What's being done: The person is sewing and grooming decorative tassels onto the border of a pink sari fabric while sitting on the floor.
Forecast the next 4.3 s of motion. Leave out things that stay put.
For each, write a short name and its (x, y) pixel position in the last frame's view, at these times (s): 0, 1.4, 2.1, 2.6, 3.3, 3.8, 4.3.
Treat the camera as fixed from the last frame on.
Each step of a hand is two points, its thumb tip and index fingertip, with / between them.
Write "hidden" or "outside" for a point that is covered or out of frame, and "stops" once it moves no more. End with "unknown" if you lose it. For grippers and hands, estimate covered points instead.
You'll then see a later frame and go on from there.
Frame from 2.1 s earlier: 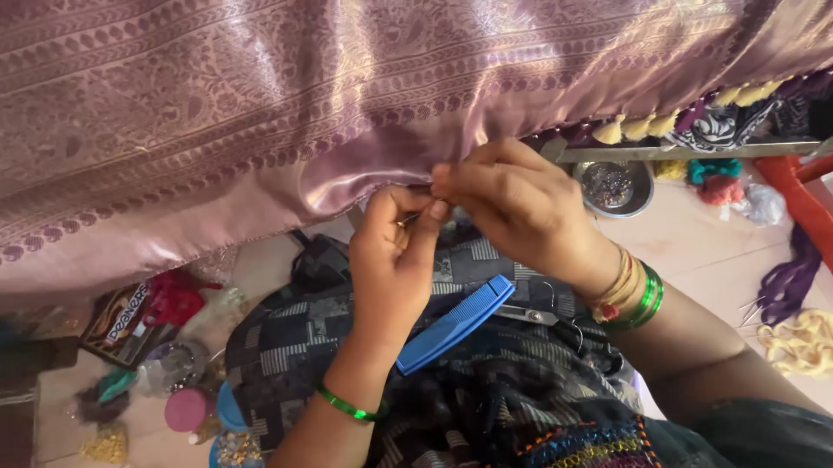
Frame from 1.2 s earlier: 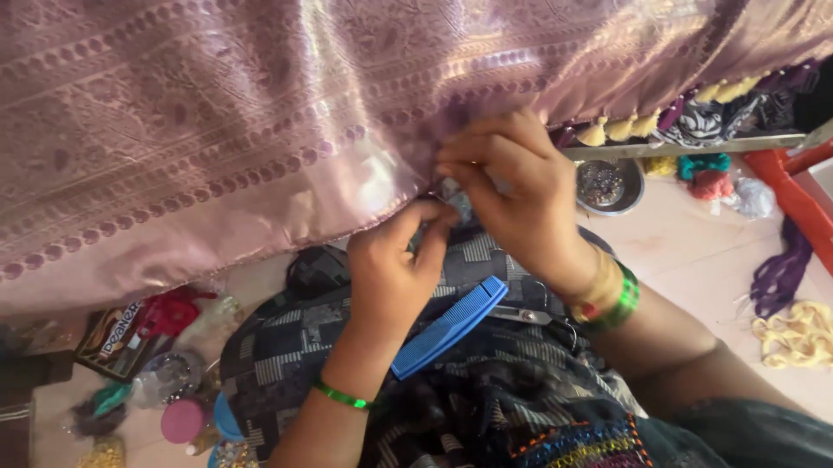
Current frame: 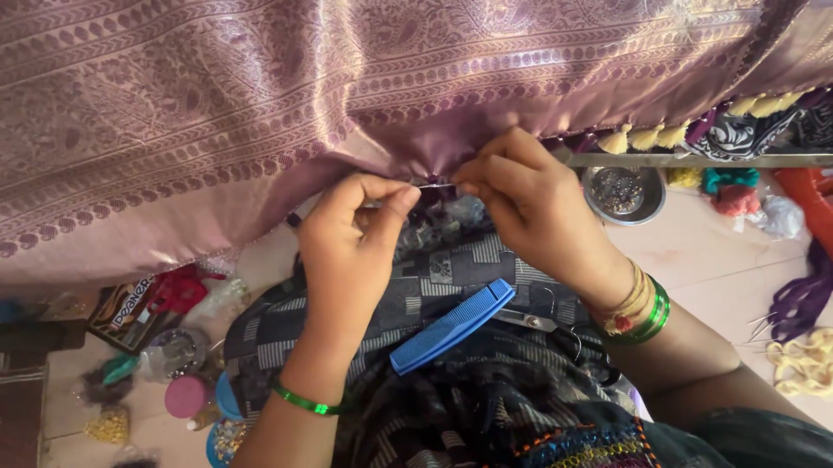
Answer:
pink silk sari: (364, 97) (355, 97) (365, 93) (375, 109) (335, 152) stops
black-handled scissors: (544, 324) (544, 324) (544, 324) (544, 324) (544, 324) (544, 324) (609, 342)
left hand: (412, 193)/(404, 189) (437, 199)/(429, 195) (431, 192)/(422, 197) (426, 191)/(417, 193) (415, 190)/(409, 192) (423, 176)/(415, 179) (432, 170)/(420, 172)
right hand: (476, 186)/(462, 177) (454, 190)/(443, 171) (492, 175)/(493, 172) (474, 205)/(473, 193) (594, 336)/(592, 330) (585, 284)/(580, 271) (646, 391)/(641, 354)

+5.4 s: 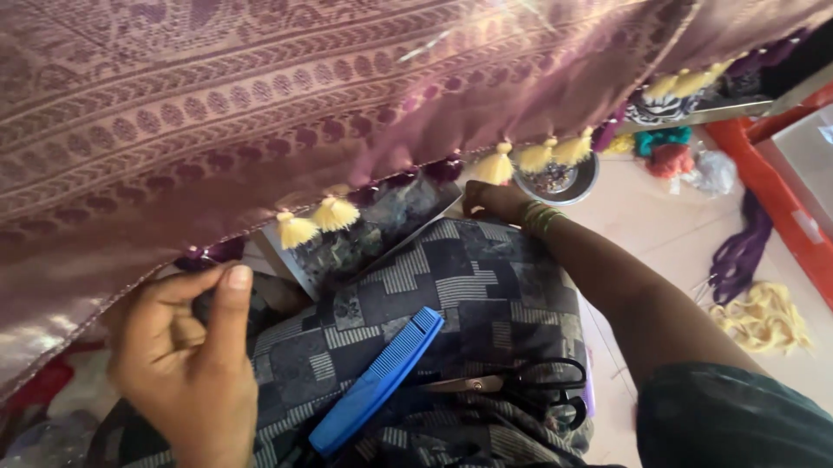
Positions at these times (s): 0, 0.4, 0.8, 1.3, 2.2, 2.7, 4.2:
blue comb: (377, 381) (377, 381) (377, 381) (386, 365) (315, 461) stops
black-handled scissors: (492, 383) (492, 383) (492, 383) (492, 383) (492, 383) (528, 340) (372, 209)
needle with short purple thread tuft: hidden hidden (221, 281) (221, 281) (221, 281) hidden (240, 315)
left hand: (240, 276)/(219, 274) (255, 315)/(248, 305) (333, 398)/(330, 386) (281, 391)/(279, 387) (174, 344)/(173, 315) (232, 303)/(210, 287) (215, 321)/(210, 308)
right hand: (474, 214)/(468, 214) (482, 216)/(477, 217) (403, 340)/(392, 327) (450, 333)/(436, 319) (571, 452)/(543, 414) (567, 403)/(545, 367) (347, 349)/(361, 313)

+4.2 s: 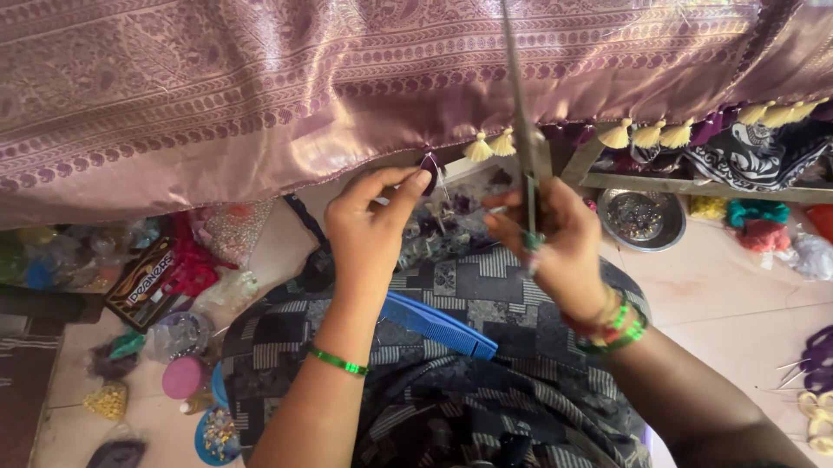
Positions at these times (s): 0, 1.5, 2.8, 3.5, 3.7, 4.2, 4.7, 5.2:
black-handled scissors: (527, 143) (547, 270) (576, 256) (600, 225) (600, 229) (597, 223) (572, 215) (535, 184)
needle with short purple thread tuft: (433, 182) (430, 171) hidden hidden hidden (442, 183) (430, 209) (434, 216)
left hand: (422, 178)/(417, 174) (406, 169)/(406, 175) (413, 144)/(417, 133) (440, 148)/(434, 126) (434, 146)/(426, 133) (424, 137)/(454, 148) (430, 172)/(442, 173) (429, 179)/(443, 179)
right hand: (491, 225)/(508, 202) (579, 347)/(576, 334) (604, 323)/(601, 304) (617, 300)/(627, 259) (617, 304)/(626, 267) (624, 298)/(638, 240) (603, 288)/(610, 229) (601, 228)/(589, 190)

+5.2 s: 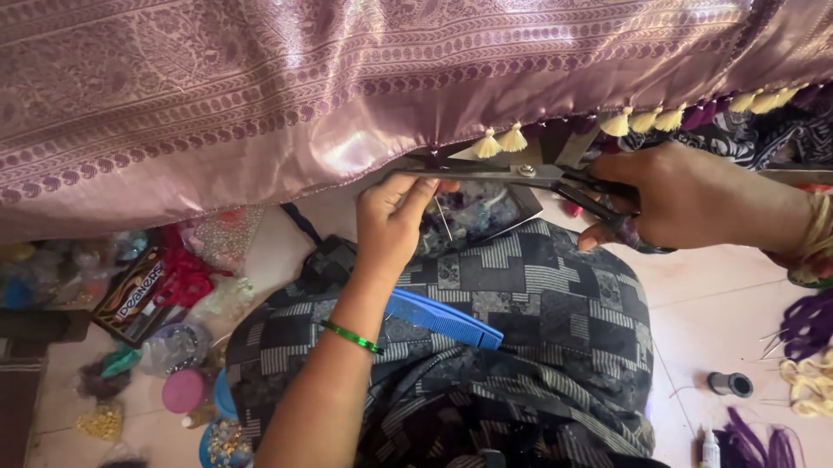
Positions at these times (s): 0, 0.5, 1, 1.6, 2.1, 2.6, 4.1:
pink silk sari: (358, 85) (358, 85) (358, 85) (358, 85) (358, 85) (350, 104) hidden
black-handled scissors: (540, 174) (542, 186) (568, 326) (540, 312) stops
needle with short purple thread tuft: (441, 212) (427, 213) (433, 219) (465, 214) (482, 216) (587, 185) hidden
left hand: (435, 175)/(447, 174) (416, 180)/(427, 176) (419, 189)/(431, 188) (450, 194)/(458, 189) (479, 195)/(485, 189) (397, 152)/(419, 155) (422, 276)/(424, 267)
right hand: (608, 214)/(592, 177) (585, 246)/(591, 213) (615, 360)/(593, 332) (479, 223)/(472, 222) (484, 237)/(477, 241) (591, 210)/(582, 211) (755, 387)/(762, 396)

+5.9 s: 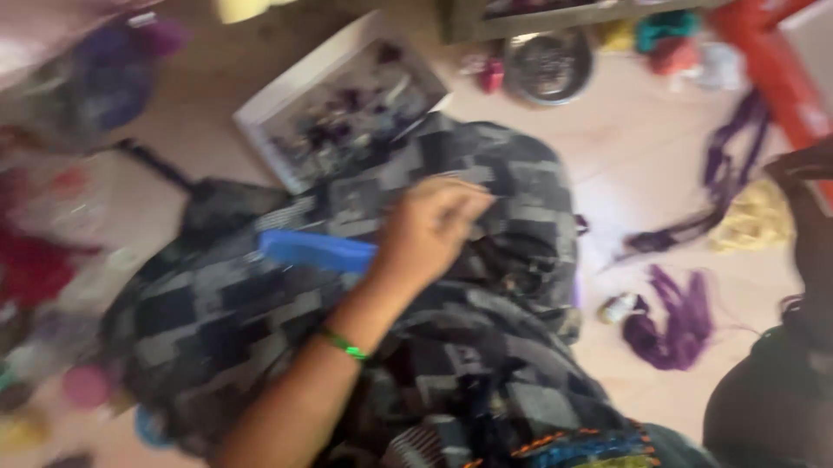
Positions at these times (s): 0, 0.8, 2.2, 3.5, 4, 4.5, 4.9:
lavender comb: hidden hidden (627, 136) (523, 169) (536, 162) (593, 162) (596, 172)
long purple thread bundle with needle: hidden (392, 224) (477, 187) (472, 211) (471, 205) (475, 204) (393, 214)
left hand: (474, 200)/(478, 194) (312, 220)/(316, 205) (414, 231)/(413, 228) (366, 229)/(365, 233) (366, 233)/(364, 233) (366, 236)/(366, 235) (258, 233)/(256, 238)

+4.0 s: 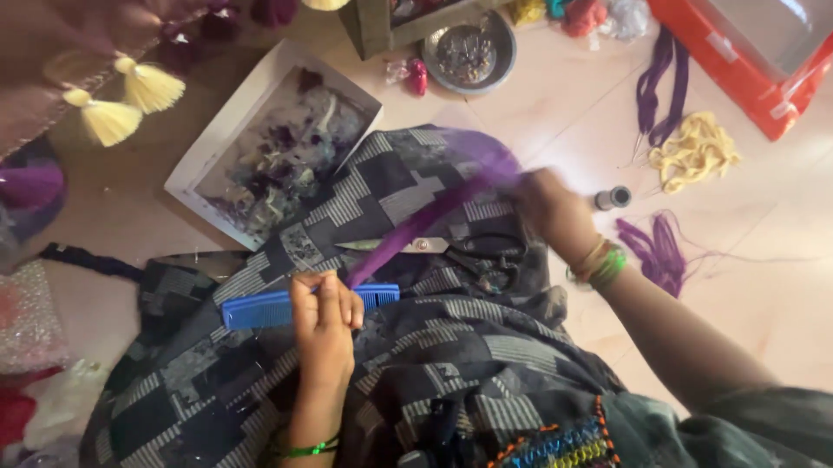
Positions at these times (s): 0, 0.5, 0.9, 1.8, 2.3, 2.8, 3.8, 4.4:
pink silk sari: (72, 45) (72, 45) (72, 45) (72, 45) (72, 45) (72, 45) (75, 123) (55, 96)
lavender comb: (482, 159) (537, 146) (543, 155) (477, 213) (460, 335) stops
long purple thread bundle with needle: (423, 221) (427, 219) (350, 249) (335, 293) (322, 333) (500, 154) (302, 286) (201, 298)
left hand: (323, 276)/(321, 277) (324, 279)/(323, 279) (203, 310)/(201, 316) unknown
right hand: (546, 175)/(546, 172) (552, 194)/(550, 192) (564, 193)/(559, 198) (526, 208)/(521, 203) (345, 340)/(330, 325) (700, 0)/(672, 18) (269, 268)/(259, 269) (225, 291)/(209, 277)

